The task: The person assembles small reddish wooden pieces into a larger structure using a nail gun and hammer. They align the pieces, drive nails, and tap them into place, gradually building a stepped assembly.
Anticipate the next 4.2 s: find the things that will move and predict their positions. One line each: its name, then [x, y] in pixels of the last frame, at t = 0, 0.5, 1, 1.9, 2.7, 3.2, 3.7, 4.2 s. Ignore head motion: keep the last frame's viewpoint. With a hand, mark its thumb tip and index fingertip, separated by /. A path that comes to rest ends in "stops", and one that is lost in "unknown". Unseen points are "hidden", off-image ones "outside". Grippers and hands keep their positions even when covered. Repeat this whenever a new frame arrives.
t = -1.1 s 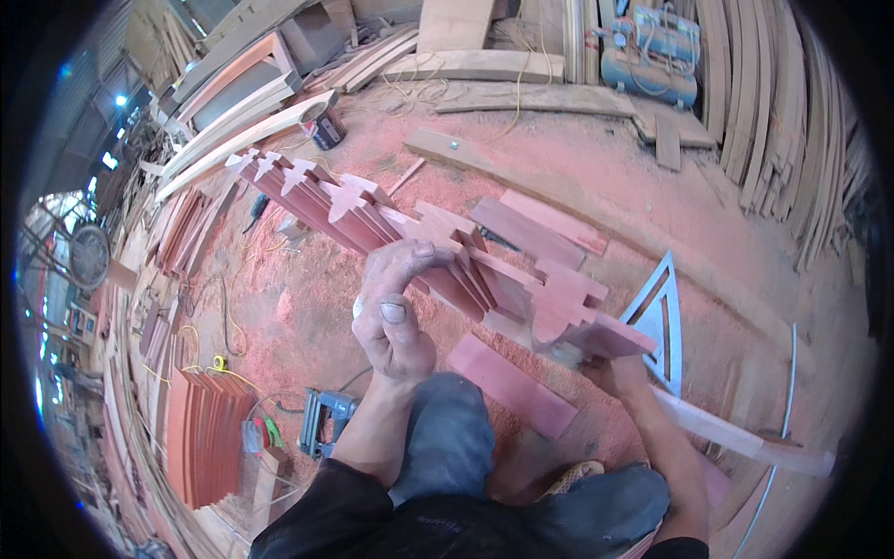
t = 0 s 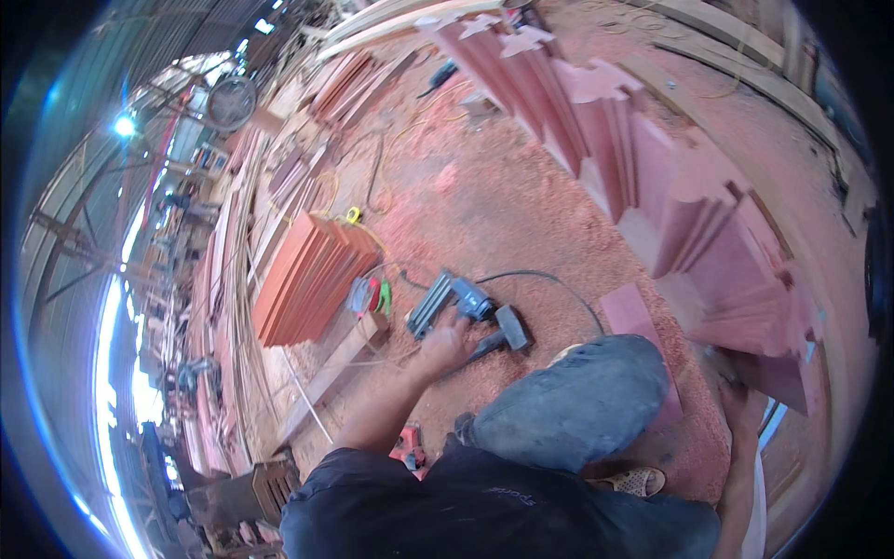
left hand: [480, 346]/[470, 327] [503, 343]/[501, 329] [551, 268]/[557, 246] [787, 406]/[797, 366] [493, 322]/[481, 286] [516, 338]/[513, 323] [737, 333]/[708, 305] [719, 354]/[688, 340]
right hand: [723, 382]/[740, 357] [731, 389]/[750, 370] [721, 386]/[732, 362] [708, 368]/[724, 357] [719, 376]/[732, 356] [711, 384]/[731, 359] [703, 378]/[715, 362] [700, 384]/[709, 380]

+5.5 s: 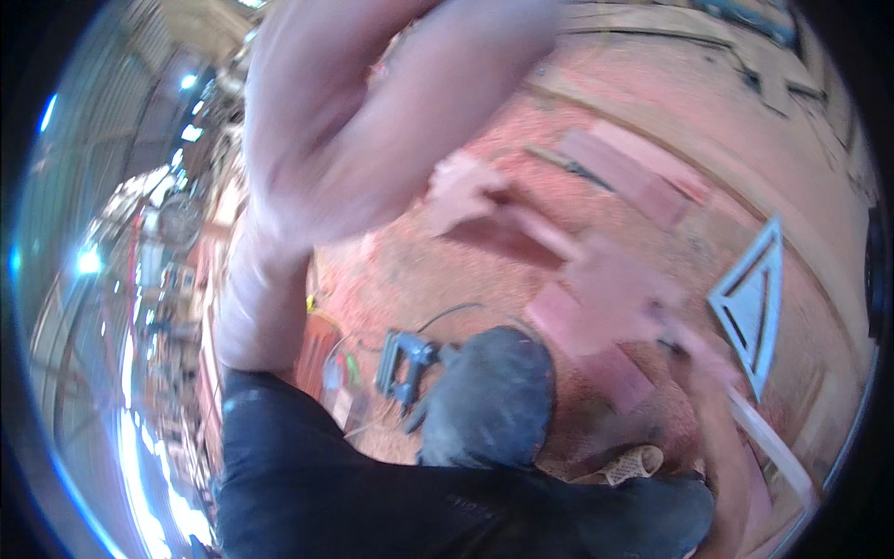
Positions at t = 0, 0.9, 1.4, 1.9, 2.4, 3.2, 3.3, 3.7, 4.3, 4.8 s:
blue pneumatic nail gun: [404, 363] [404, 363] [404, 363] [404, 363] [404, 363] [402, 359] [385, 344] [193, 127] [692, 208] [679, 222]
dark block-headed hammer: [436, 377] [436, 377] [436, 377] [449, 364] [429, 351] [453, 384] [453, 384] hidden hidden hidden
left hand: [509, 101]/[526, 53] [454, 385]/[424, 366] [464, 384]/[433, 370] [463, 399]/[436, 386] [458, 381]/[447, 361] [421, 364]/[400, 348] [398, 354]/[387, 349] [233, 163]/[236, 165] [700, 245]/[681, 237] [693, 256]/[676, 252]
right hand: [667, 348]/[671, 326] [660, 341]/[671, 310] [661, 345]/[672, 328] [671, 360]/[677, 352] [690, 353]/[696, 346] [693, 369]/[698, 362] [685, 363]/[690, 356] [666, 356]/[676, 350] [660, 371]/[665, 356] [658, 375]/[665, 351]

